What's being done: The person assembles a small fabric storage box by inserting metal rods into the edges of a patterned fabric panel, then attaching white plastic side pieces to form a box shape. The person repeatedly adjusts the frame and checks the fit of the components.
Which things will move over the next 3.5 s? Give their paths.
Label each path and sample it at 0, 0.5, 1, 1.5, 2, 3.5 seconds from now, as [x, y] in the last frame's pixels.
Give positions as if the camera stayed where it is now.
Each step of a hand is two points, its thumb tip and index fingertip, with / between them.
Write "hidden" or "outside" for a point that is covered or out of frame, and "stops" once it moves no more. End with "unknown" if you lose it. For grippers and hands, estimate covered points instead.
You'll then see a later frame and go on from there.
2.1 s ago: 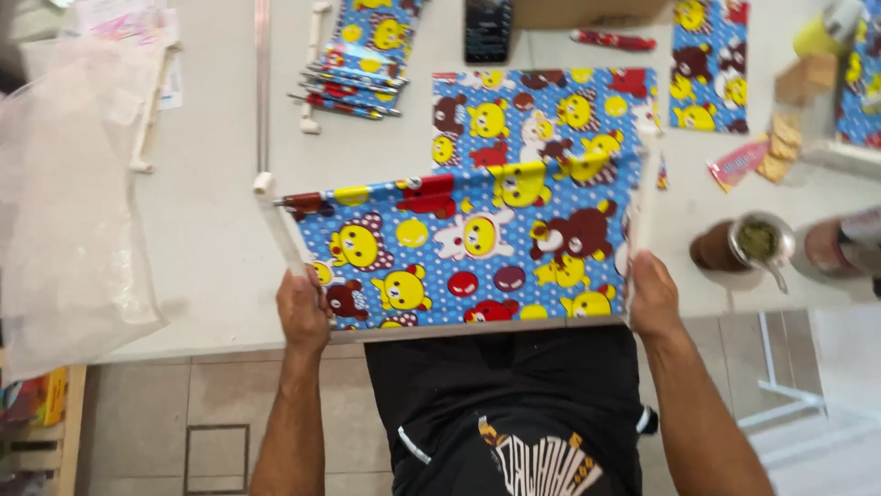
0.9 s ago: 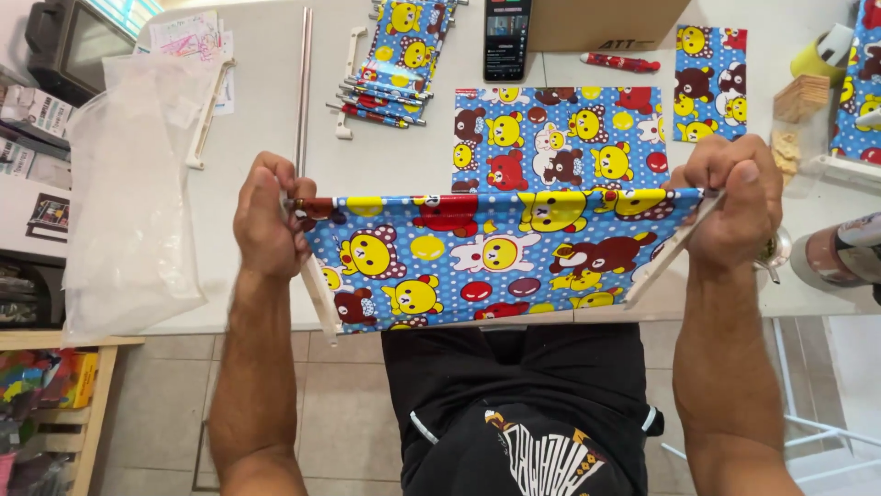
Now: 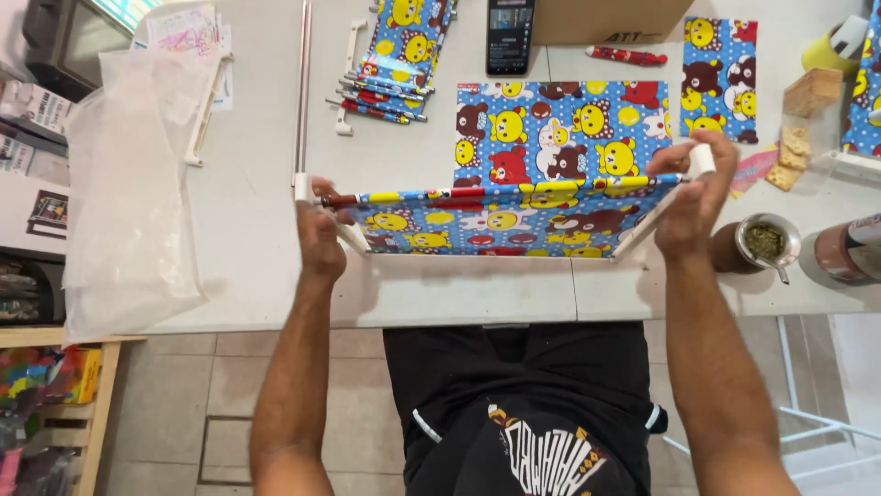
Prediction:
bear-print fabric panel with white plastic side pieces: [498, 220] [503, 186] [501, 187] [479, 193] [473, 177] outside
square cracker: [780, 176] [780, 176] [780, 176] [780, 176] [780, 176] [804, 167]
left hand: [319, 218]/[336, 186] [342, 210]/[364, 245] [343, 226]/[362, 222] [328, 229]/[349, 255] [355, 236]/[346, 231] [757, 194]/[772, 188]
right hand: [697, 183]/[687, 144] [644, 208]/[616, 226] [651, 198]/[617, 200] [656, 222]/[614, 204] [691, 222]/[635, 194] [617, 273]/[615, 272]

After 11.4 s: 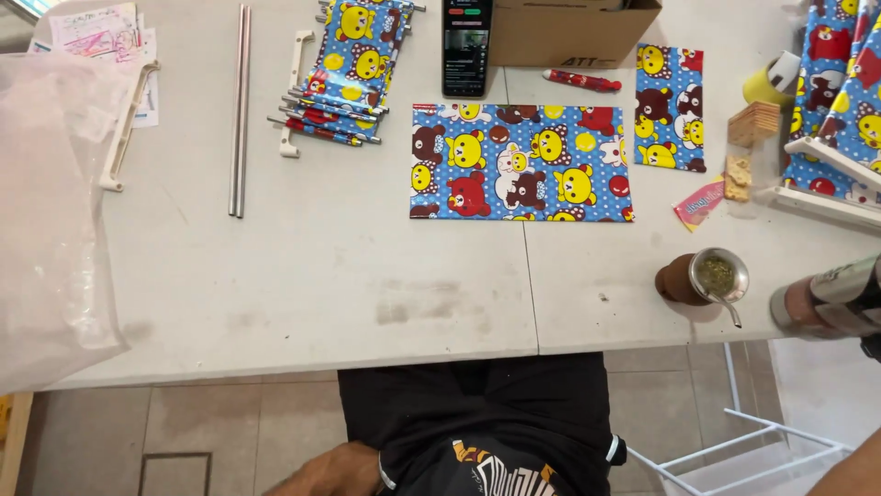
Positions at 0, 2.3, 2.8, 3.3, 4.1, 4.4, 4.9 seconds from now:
brown mate cup with metal straw: [702, 278] [604, 298] [520, 333] [530, 382] [573, 400] [601, 372] [680, 320]

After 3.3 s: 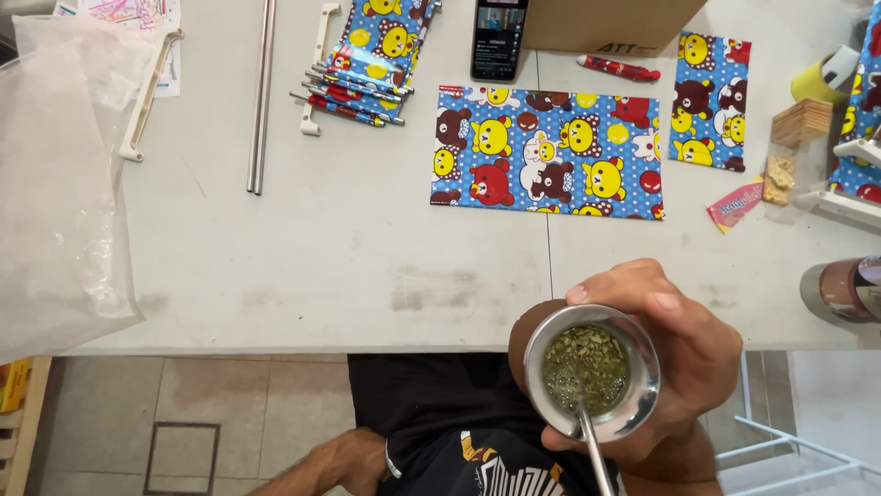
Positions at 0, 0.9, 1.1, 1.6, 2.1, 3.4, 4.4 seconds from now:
blue bear-print fabric sheet: [546, 152] [546, 152] [546, 152] [546, 152] [546, 152] [500, 242] [441, 249]
brown mate cup with metal straw: [582, 368] [635, 381] [661, 351] [726, 314] [754, 298] hidden [761, 306]
long metal rod: [257, 88] [257, 88] [257, 88] [257, 88] [257, 88] [250, 90] [602, 236]
long metal rod: [266, 88] [266, 88] [266, 88] [266, 88] [266, 88] [268, 90] [612, 239]
left hand: [368, 491]/[361, 486] outside/[368, 487] outside/[368, 484] outside outside [280, 187]/[256, 172] [513, 385]/[506, 385]
right hand: [550, 437]/[661, 307] [582, 455]/[712, 340] [603, 420]/[740, 305] unknown

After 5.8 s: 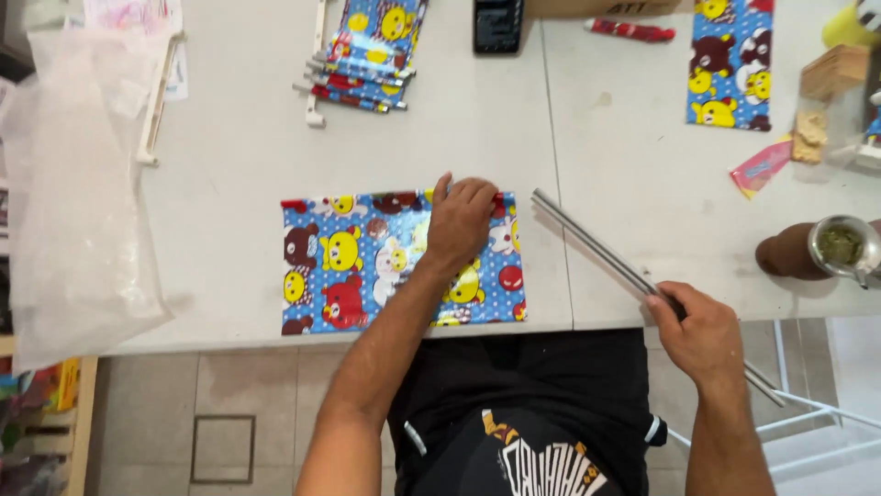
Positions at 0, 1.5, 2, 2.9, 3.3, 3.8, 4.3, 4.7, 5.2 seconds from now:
blue bear-print fabric sheet: [402, 262] [359, 279] [403, 271] [383, 224] [383, 224] [382, 234] [375, 233] [384, 232] [397, 225]
long metal rod: [654, 292] [359, 225] [397, 223] [382, 174] stops
long metal rod: [652, 299] [602, 217] [537, 196] [673, 325] [658, 339] [622, 311] [600, 301] [557, 281] [532, 263]
left hand: [487, 201]/[496, 197] [471, 214]/[470, 222] [520, 218]/[522, 212] [487, 300]/[487, 280] [484, 288]/[478, 286] [507, 308]/[501, 299] [448, 291]/[452, 295] [507, 286]/[508, 282] [494, 270]/[497, 266]
right hand: [654, 300]/[657, 289] [596, 227]/[600, 220] [537, 217]/[539, 213] [663, 324]/[659, 312] [642, 339]/[636, 326] [592, 320]/[586, 306] [576, 309]/[571, 297] [531, 286]/[526, 273] [545, 273]/[543, 255]

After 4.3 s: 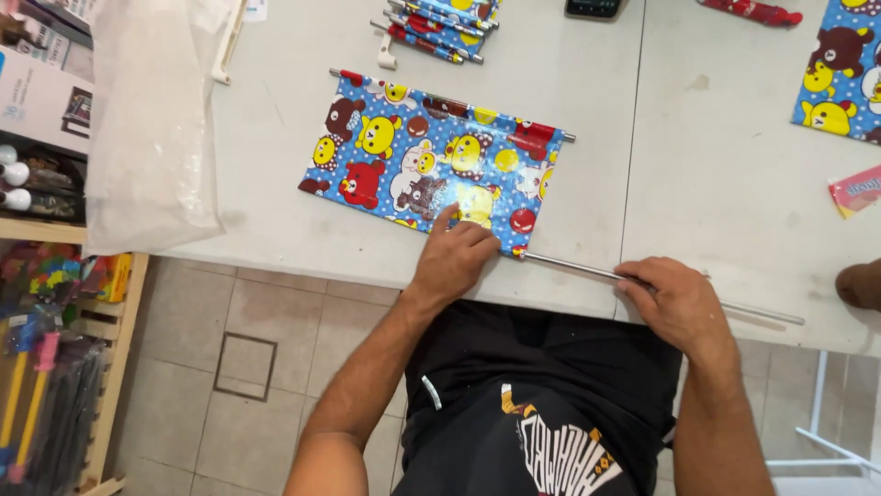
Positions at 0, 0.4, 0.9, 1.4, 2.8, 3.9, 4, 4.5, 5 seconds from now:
blue bear-print fabric sheet: [434, 165] [443, 173] [469, 162] [477, 158] [481, 155] [475, 152] [479, 155] [486, 151] [478, 153]
long metal rod: [452, 106] [452, 106] [452, 106] [452, 106] [452, 106] [452, 106] [452, 106] [483, 81] [491, 87]
long metal rod: [647, 284] [605, 259] [586, 235] [573, 229] [519, 219] [507, 215] [502, 217] stops
left hand: [492, 244]/[495, 248] [553, 249]/[555, 244] [544, 230]/[547, 226] [494, 223]/[504, 207] [358, 218]/[345, 190] [346, 203]/[339, 194] [342, 180]/[324, 165] [397, 106]/[356, 70] [286, 59]/[242, 30]
right hand: [621, 285]/[618, 271] [578, 253]/[575, 240] [595, 244]/[597, 223] [615, 239]/[624, 222] [625, 249]/[627, 236] [622, 246]/[632, 223] [634, 228]/[646, 198] [613, 135]/[648, 87] [608, 127]/[638, 91]

